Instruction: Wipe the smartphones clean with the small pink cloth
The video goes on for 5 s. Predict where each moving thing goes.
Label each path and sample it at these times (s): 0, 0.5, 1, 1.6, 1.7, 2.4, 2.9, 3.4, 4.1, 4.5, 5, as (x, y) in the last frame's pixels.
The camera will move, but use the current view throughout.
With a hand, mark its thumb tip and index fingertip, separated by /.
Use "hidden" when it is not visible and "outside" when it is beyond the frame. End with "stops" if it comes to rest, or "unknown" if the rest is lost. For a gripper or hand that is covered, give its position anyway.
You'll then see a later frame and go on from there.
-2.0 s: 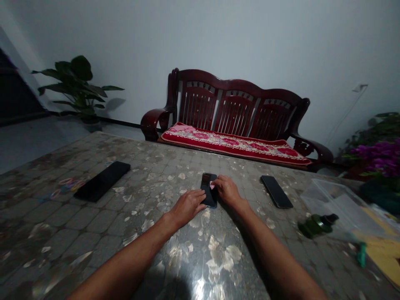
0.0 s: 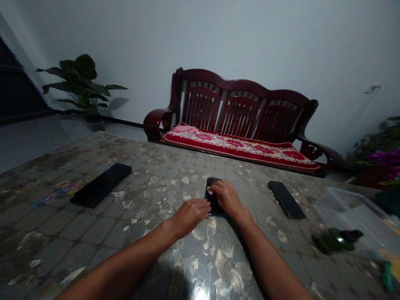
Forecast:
small pink cloth: (210, 191) (214, 189) (213, 181) (209, 183) (212, 181) (216, 195) (215, 198) (216, 197) (207, 207) (208, 204) (216, 206)
left hand: (208, 213)/(210, 213) (208, 214)/(210, 213) (208, 215)/(208, 213) (210, 215)/(209, 213) (209, 211)/(209, 210) (209, 185)/(213, 180) (211, 186)/(215, 184) stops
right hand: (214, 191)/(208, 192) (220, 189)/(212, 190) (219, 181)/(213, 183) (214, 182)/(208, 184) (217, 182)/(211, 183) (221, 195)/(214, 196) (220, 198)/(214, 200) (220, 198)/(214, 201) (214, 208)/(207, 212) (215, 205)/(208, 209) (221, 207)/(216, 211)

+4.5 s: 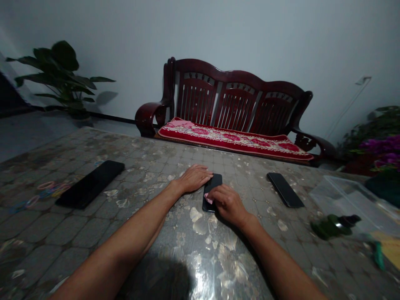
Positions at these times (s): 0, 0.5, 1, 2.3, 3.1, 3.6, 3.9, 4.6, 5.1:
small pink cloth: (209, 198) (217, 200) (217, 199) (217, 187) (211, 197) (209, 196) (218, 188) (223, 195) (230, 195)
right hand: (215, 199)/(208, 204) (221, 201)/(217, 205) (220, 199)/(218, 204) (220, 188)/(214, 190) (217, 196)/(211, 200) (215, 194)/(209, 198) (221, 189)/(215, 191) (228, 197)/(220, 199) (232, 195)/(226, 194)

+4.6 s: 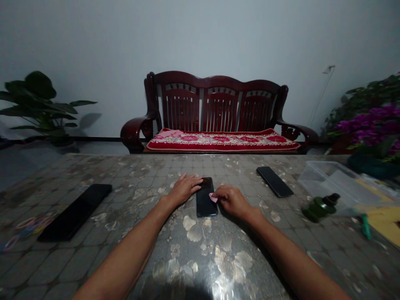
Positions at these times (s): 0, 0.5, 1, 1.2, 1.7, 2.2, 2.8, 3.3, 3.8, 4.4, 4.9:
small pink cloth: (214, 197) (220, 196) (227, 193) (227, 193) (222, 186) (211, 192) (221, 191) (223, 189) (218, 186) (219, 188) (219, 184)
left hand: (200, 186)/(203, 181) (203, 186)/(203, 182) (214, 203)/(205, 183) (210, 206)/(206, 184) (209, 201)/(212, 185) (208, 201)/(215, 187) (207, 208)/(216, 187) (208, 208)/(205, 179) (207, 212)/(207, 183) (210, 212)/(211, 186) (196, 176)/(203, 168)
right hand: (219, 198)/(212, 202) (223, 195)/(217, 196) (228, 189)/(223, 186) (228, 189)/(222, 186) (224, 183)/(219, 180) (216, 192)/(209, 192) (219, 184)/(216, 181) (224, 187)/(219, 184) (227, 193)/(215, 188) (225, 194)/(214, 191) (226, 187)/(217, 184)

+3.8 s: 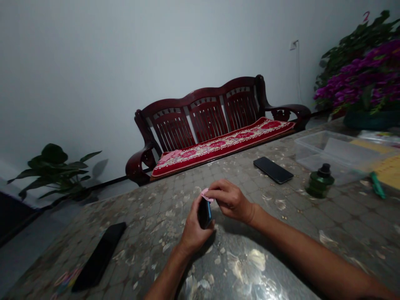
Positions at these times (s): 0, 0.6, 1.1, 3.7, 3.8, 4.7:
smartphone with iridescent blue back: (204, 213) (204, 213) (196, 207) (193, 202) (194, 202) (204, 208)
small pink cloth: (206, 195) (207, 197) (207, 192) (200, 200) (197, 206) (209, 187)
left hand: (211, 222)/(204, 194) (213, 221)/(207, 195) (187, 192)/(195, 182) (186, 192)/(194, 184) (187, 191)/(195, 184) (196, 187)/(207, 178)
right hand: (217, 199)/(203, 198) (215, 200)/(203, 201) (215, 193)/(204, 194) (206, 205)/(195, 202) (205, 210)/(193, 206) (215, 191)/(204, 190)

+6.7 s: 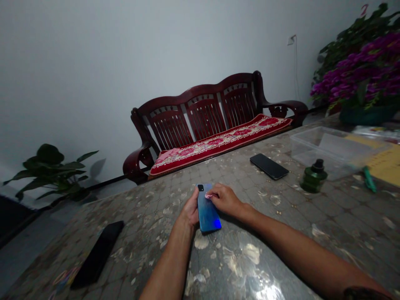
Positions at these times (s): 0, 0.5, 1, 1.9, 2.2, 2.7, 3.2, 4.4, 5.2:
small pink cloth: (209, 196) (211, 197) (207, 201) (209, 198) (211, 196) (209, 195) (208, 195) (203, 198) (199, 195)
right hand: (210, 196)/(205, 197) (212, 198)/(207, 199) (212, 201)/(207, 202) (213, 198)/(208, 199) (214, 195)/(210, 197) (212, 193)/(207, 196) (210, 193)/(208, 197) (205, 197)/(203, 200) (202, 191)/(200, 195)

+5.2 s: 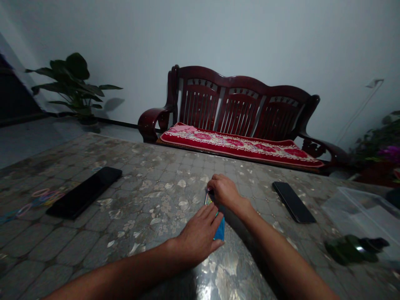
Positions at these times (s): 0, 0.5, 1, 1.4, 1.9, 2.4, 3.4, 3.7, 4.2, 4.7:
smartphone with iridescent blue back: (216, 216) (216, 216) (216, 216) (216, 214) (216, 213) (216, 213) (210, 214) (204, 203) (208, 225) (210, 228)
small pink cloth: (209, 190) (214, 199) (210, 197) (218, 192) (218, 195) (221, 203) (224, 210) (223, 204) (220, 202) (219, 203)
left hand: (225, 244)/(223, 216) (226, 245)/(223, 215) (225, 245)/(224, 215) (225, 244)/(224, 214) (223, 240)/(224, 212) (219, 238)/(222, 220) (199, 218)/(219, 200) (197, 212)/(203, 191) (206, 233)/(207, 212) (200, 261)/(212, 231)
right hand: (214, 188)/(209, 190) (217, 198)/(214, 201) (215, 197)/(211, 199) (225, 191)/(217, 192) (224, 195)/(216, 196) (225, 205)/(219, 205) (231, 213)/(221, 212) (230, 206)/(221, 205) (224, 202)/(219, 203) (222, 203)/(218, 204)

